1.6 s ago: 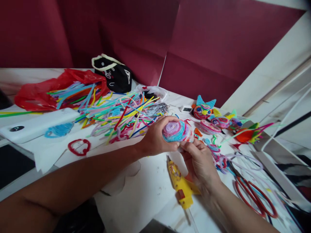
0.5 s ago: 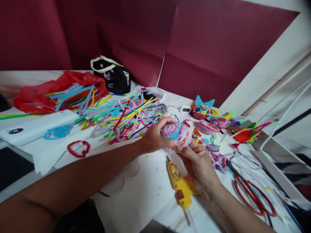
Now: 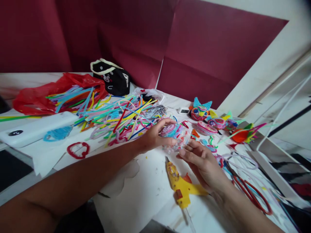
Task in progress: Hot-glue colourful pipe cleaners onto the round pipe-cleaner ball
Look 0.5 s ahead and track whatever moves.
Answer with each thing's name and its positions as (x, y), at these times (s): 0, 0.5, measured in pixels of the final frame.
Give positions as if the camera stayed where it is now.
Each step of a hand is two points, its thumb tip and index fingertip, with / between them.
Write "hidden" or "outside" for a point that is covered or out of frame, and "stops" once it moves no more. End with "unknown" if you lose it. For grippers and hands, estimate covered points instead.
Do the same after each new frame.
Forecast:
right hand: (180, 152)/(179, 143) (197, 199)/(179, 178)

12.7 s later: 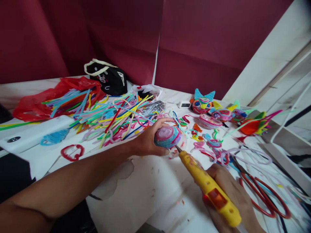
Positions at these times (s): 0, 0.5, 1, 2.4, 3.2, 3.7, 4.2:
round multicoloured pipe-cleaner ball: (170, 138) (170, 140) (164, 127) (167, 132) (167, 138) stops
yellow hot glue gun: (208, 186) (212, 177) (195, 167) (175, 174) stops
left hand: (170, 155)/(173, 122) (170, 158)/(173, 121) (168, 140)/(164, 112) (169, 144)/(168, 117) (171, 149)/(172, 123) stops
right hand: (203, 186)/(201, 183) (207, 180)/(206, 177) (196, 177)/(193, 171) (203, 135)/(202, 135) (183, 144)/(180, 142) (182, 148)/(179, 145) (181, 153)/(177, 147)

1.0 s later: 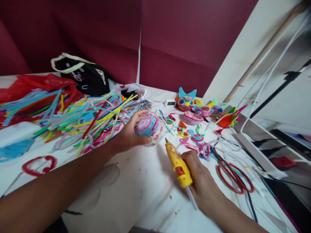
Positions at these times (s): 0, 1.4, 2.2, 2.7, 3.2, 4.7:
round multicoloured pipe-cleaner ball: (150, 128) (152, 132) (152, 139) (153, 140) (153, 141) (154, 148)
yellow hot glue gun: (178, 164) (161, 174) stops
left hand: (153, 140)/(149, 113) (154, 144)/(153, 117) (157, 150)/(157, 123) (157, 150)/(158, 124) (158, 150)/(157, 125) (153, 162)/(161, 126)
right hand: (181, 173)/(179, 168) (186, 133)/(186, 132) (167, 143)/(164, 142) (167, 148)/(163, 145) (166, 152)/(162, 147) (169, 147)/(172, 149)

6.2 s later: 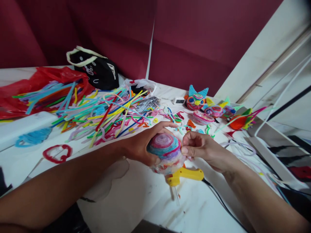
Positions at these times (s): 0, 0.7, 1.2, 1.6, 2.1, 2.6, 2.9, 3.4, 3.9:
round multicoloured pipe-cleaner ball: (166, 151) (167, 147) (168, 144) (169, 143) (169, 143) (170, 142) (169, 142) (168, 141) (168, 138)
left hand: (161, 168)/(177, 128) (162, 166)/(175, 124) (162, 162)/(175, 126) (161, 161)/(175, 126) (163, 159)/(174, 123) (165, 155)/(175, 127) (165, 155)/(175, 128) (166, 152)/(173, 128) (164, 144)/(171, 125)
right hand: (180, 156)/(185, 146) (181, 144)/(186, 135) (183, 142)/(189, 134) (184, 140)/(190, 135) (185, 141)/(191, 135) (186, 139)/(191, 133) (185, 138)/(190, 134) (185, 135)/(186, 135) (193, 130)/(192, 138)

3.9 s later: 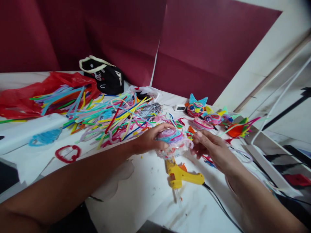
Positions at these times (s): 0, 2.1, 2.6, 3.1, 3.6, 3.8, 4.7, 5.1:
round multicoloured pipe-cleaner ball: (173, 142) (169, 135) (170, 136) (170, 136) (170, 136) (170, 136) (169, 131) (170, 132)
yellow hot glue gun: (177, 174) hidden (199, 174) (197, 173) (197, 174) (196, 174) (188, 184) (176, 183)
left hand: (169, 147)/(175, 130) (173, 138)/(173, 124) (173, 138)/(172, 124) (173, 138)/(172, 126) (173, 138)/(173, 126) (174, 139)/(172, 126) (168, 129)/(166, 118) (170, 132)/(168, 118)

